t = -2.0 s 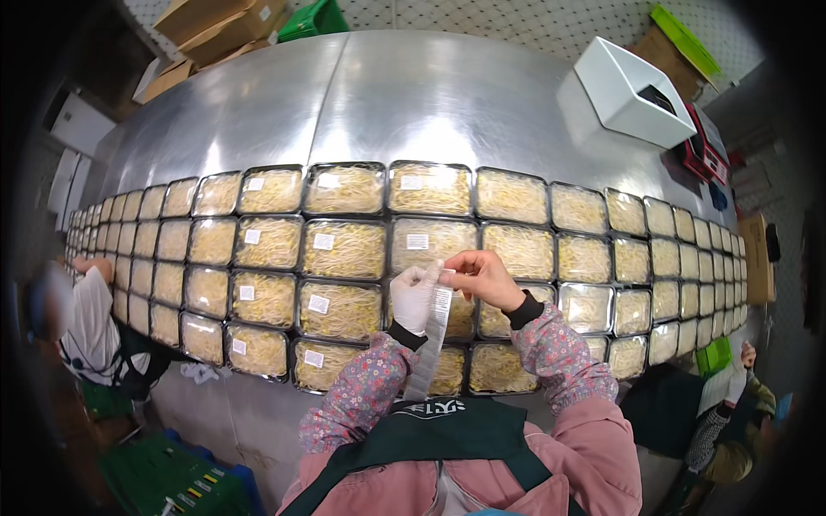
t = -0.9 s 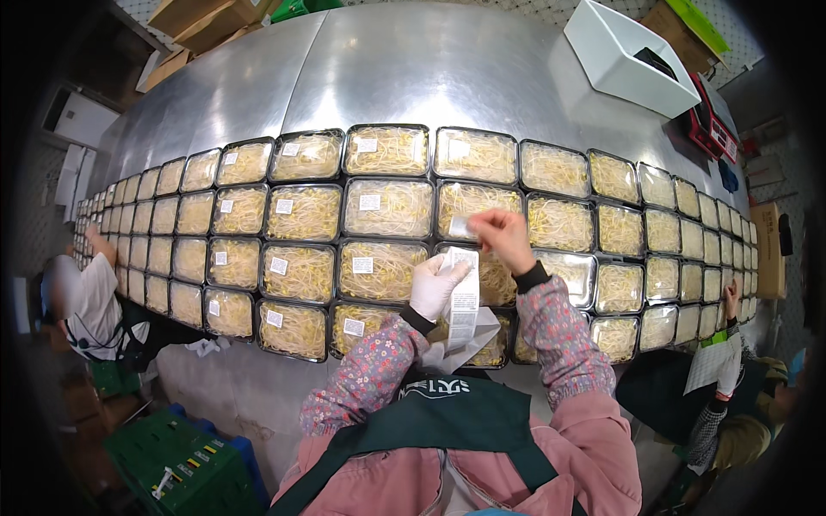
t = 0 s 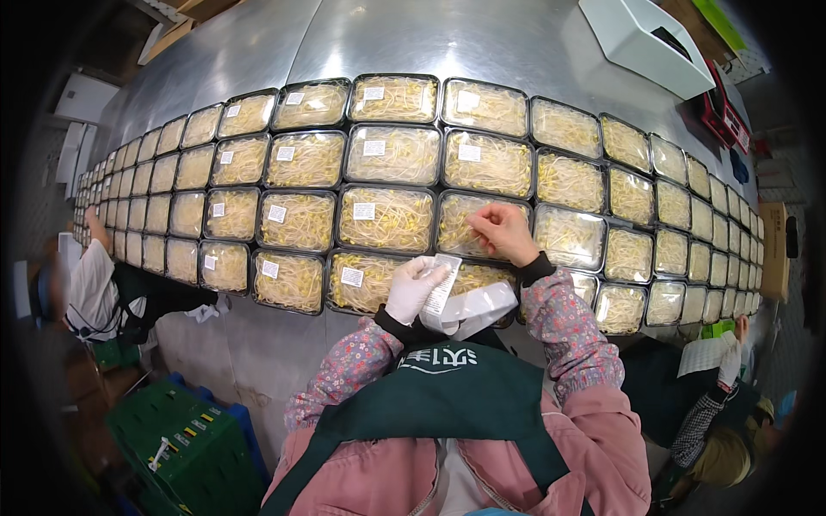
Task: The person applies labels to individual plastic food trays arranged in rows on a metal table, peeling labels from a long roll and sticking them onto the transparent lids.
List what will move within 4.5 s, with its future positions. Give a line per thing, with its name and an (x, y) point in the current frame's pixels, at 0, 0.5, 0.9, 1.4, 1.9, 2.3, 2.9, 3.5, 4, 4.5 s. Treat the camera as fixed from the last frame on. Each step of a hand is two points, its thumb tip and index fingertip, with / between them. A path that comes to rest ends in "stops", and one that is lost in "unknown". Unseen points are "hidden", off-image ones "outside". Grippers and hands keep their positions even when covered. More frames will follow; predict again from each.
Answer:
long white label strip: (441, 294) (436, 307) (422, 309) (411, 358) (446, 357) (511, 331) (550, 318) (525, 290) (504, 328) (450, 369)
left hand: (446, 267)/(447, 265) (436, 289)/(441, 287) (421, 291)/(421, 295) (411, 346)/(415, 340) (456, 345)/(454, 345) (513, 337)/(517, 327) (553, 303)/(552, 298) (523, 245)/(521, 238) (490, 317)/(498, 314) (445, 371)/(449, 370)
right hand: (472, 218)/(475, 223) (469, 214)/(477, 217) (450, 279)/(451, 267) (454, 276)/(473, 273) (469, 334)/(467, 327) (543, 279)/(553, 276) (563, 229)/(562, 230) (528, 342)/(515, 308) (578, 319)/(591, 300) (467, 384)/(464, 354)

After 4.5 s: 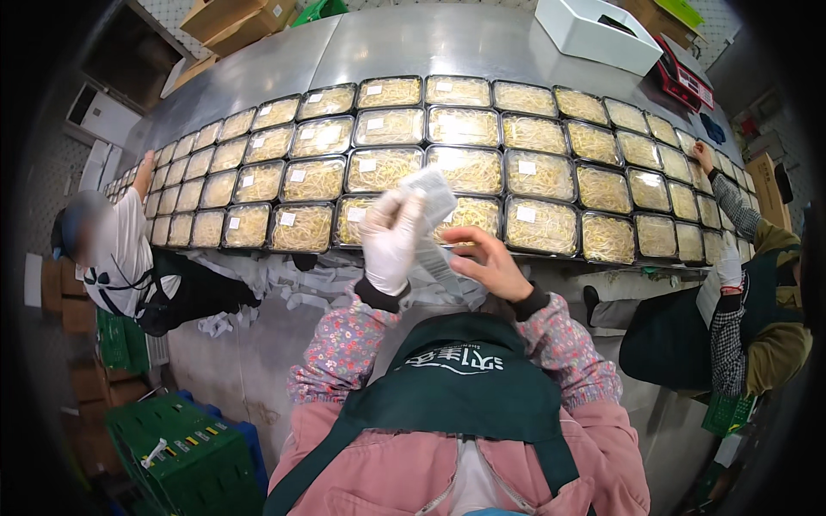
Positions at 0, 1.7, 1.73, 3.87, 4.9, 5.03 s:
long white label strip: (431, 226) (298, 196) (286, 195) (519, 193) (557, 326) (609, 388)
left hand: (419, 196)/(425, 202) (209, 138)/(209, 128) (199, 142)/(198, 133) (520, 164)/(520, 167) (502, 146)/(500, 130) (600, 211)/(598, 181)
right hand: (454, 263)/(448, 238) (501, 309)/(509, 303) (504, 312)/(512, 307) (526, 94)/(527, 98) (551, 441)/(552, 432) (569, 487)/(574, 482)

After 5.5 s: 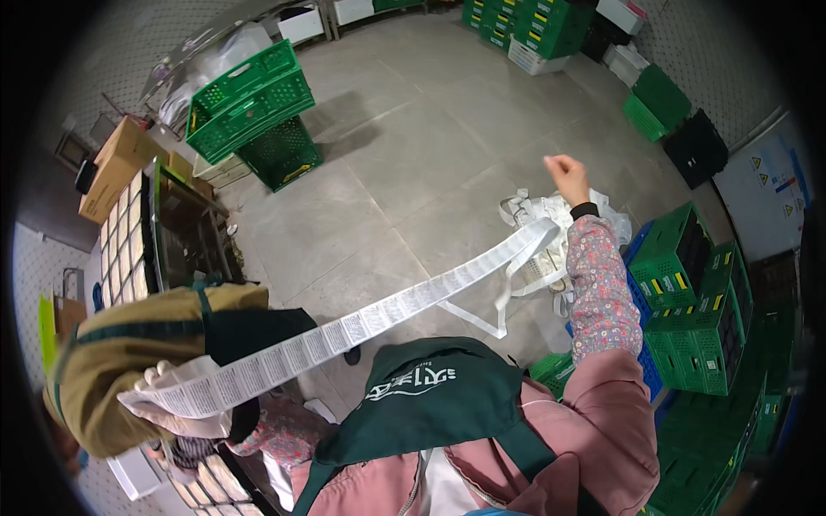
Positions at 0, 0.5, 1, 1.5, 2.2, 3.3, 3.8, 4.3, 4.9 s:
long white label strip: (348, 330) (178, 168) (185, 141) (156, 175) (124, 208) (116, 210) (119, 214) (116, 218) (115, 234)
small white label: hidden hidden hidden (133, 167) (140, 194) (132, 187) stops
small white label: hidden hidden hidden hidden hidden (108, 213) (115, 231) (109, 223) (109, 223)
left hand: (139, 407)/(139, 385) (69, 173)/(79, 158) (179, 136)/(181, 138) (148, 175)/(149, 178) (120, 209)/(121, 209) (110, 217)/(112, 217) (113, 223)/(112, 224) (110, 225)/(111, 226) (108, 248)/(108, 249)
right hand: (536, 165)/(537, 165) (345, 188)/(348, 186) (191, 128)/(186, 131) (135, 163)/(136, 165) (136, 191)/(134, 182) (109, 212)/(111, 214) (115, 230)/(116, 224) (101, 235)/(103, 235) (103, 245)/(105, 247)

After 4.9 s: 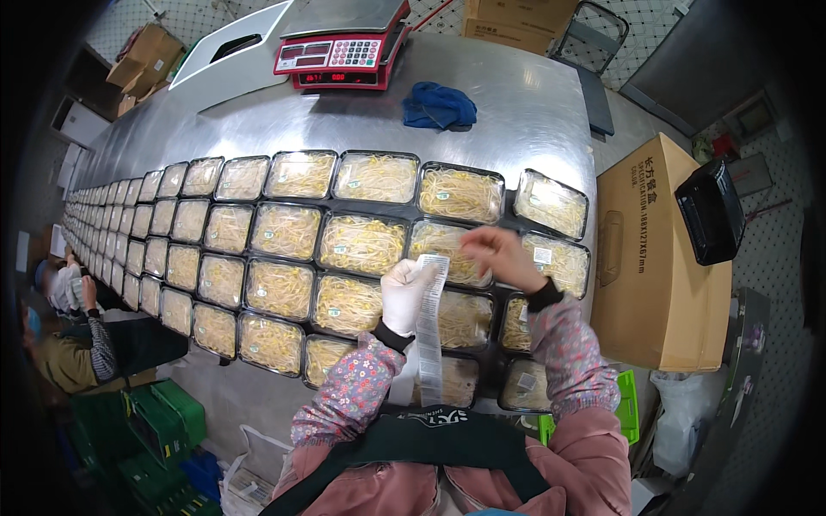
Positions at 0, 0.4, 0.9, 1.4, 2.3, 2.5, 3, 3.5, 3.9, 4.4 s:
long white label strip: (430, 322) (393, 327) (390, 328) (397, 338) (376, 372) (378, 378) (347, 391) (338, 417) (270, 397) (279, 376)
small white label: hidden hidden (401, 276) (443, 239) stops
small white label: hidden hidden hidden hidden hidden (384, 351) (424, 366) (414, 373) (403, 381) (403, 381)
small white label: hidden hidden hidden hidden hidden hidden hidden (363, 350) (342, 347) (332, 357)
left hand: (433, 269)/(433, 267) (398, 278)/(403, 276) (398, 279)/(400, 281) (393, 300)/(398, 291) (379, 341)/(383, 341) (381, 353)/(384, 355) (349, 381)/(357, 374) (344, 405)/(349, 398) (268, 390)/(273, 384) (282, 364)/(289, 365)
right hand: (474, 238)/(473, 236) (456, 179)/(464, 181) (417, 272)/(415, 270) (454, 237)/(474, 224) (439, 314)/(456, 316) (400, 349)/(398, 345) (430, 366)/(451, 364) (364, 359)/(365, 358) (340, 352)/(360, 347) (306, 337)/(311, 335)

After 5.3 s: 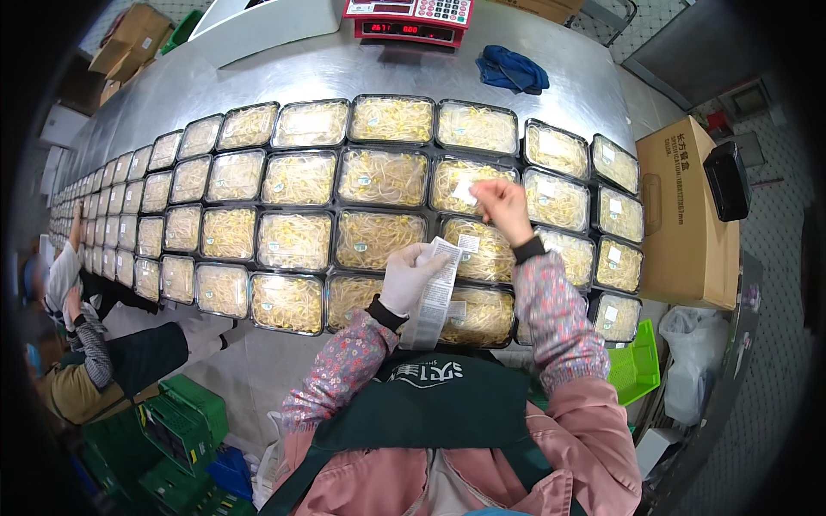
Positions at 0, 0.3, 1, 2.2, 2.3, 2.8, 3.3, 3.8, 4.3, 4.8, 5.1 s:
long white label strip: (435, 294) (428, 281) (411, 269) (355, 268) (357, 268) (371, 288) (350, 292) (346, 306) (344, 312) (342, 344) (332, 355)
small white label: (465, 192) (461, 179) (468, 174) hidden hidden hidden hidden hidden hidden hidden hidden
small white label: hidden hidden hidden hidden hidden hidden hidden hidden hidden (334, 312) (354, 292)
left hand: (444, 255)/(444, 253) (438, 237)/(439, 233) (415, 221)/(420, 218) (337, 221)/(335, 212) (340, 219)/(339, 216) (365, 237)/(365, 233) (336, 247)/(344, 251) (349, 282)/(348, 279) (341, 293)/(346, 297) (335, 330)/(334, 321) (323, 345)/(327, 339)
right hand: (469, 196)/(469, 199) (464, 178)/(482, 171) (465, 117)/(473, 117) (378, 135)/(389, 142) (365, 181)/(366, 188) (375, 174)/(379, 180) (374, 189)/(388, 194) (369, 224)/(381, 231) (348, 283)/(352, 285) (344, 304)/(344, 304) (359, 289)/(369, 287)

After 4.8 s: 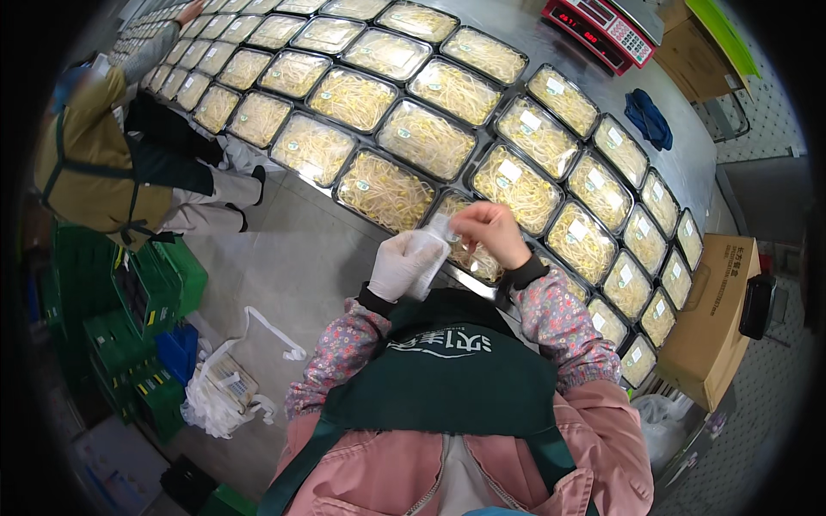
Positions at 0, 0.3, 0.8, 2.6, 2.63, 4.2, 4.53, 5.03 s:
long white label strip: (429, 262) (410, 269) (395, 259) (356, 148) (359, 149) (347, 104) (333, 115) (311, 108)
left hand: (433, 243)/(430, 236) (410, 254)/(411, 250) (386, 242)/(388, 241) (372, 119)/(369, 126) (376, 120)/(374, 126) (365, 67)/(363, 73) (351, 77)/(357, 79) (324, 71)/(326, 74)
right hand: (459, 222)/(456, 223) (465, 219)/(472, 222) (440, 226)/(441, 218) (383, 116)/(385, 117) (386, 113)/(388, 115) (426, 50)/(428, 55) (414, 18)/(417, 24) (401, 23)/(414, 29)

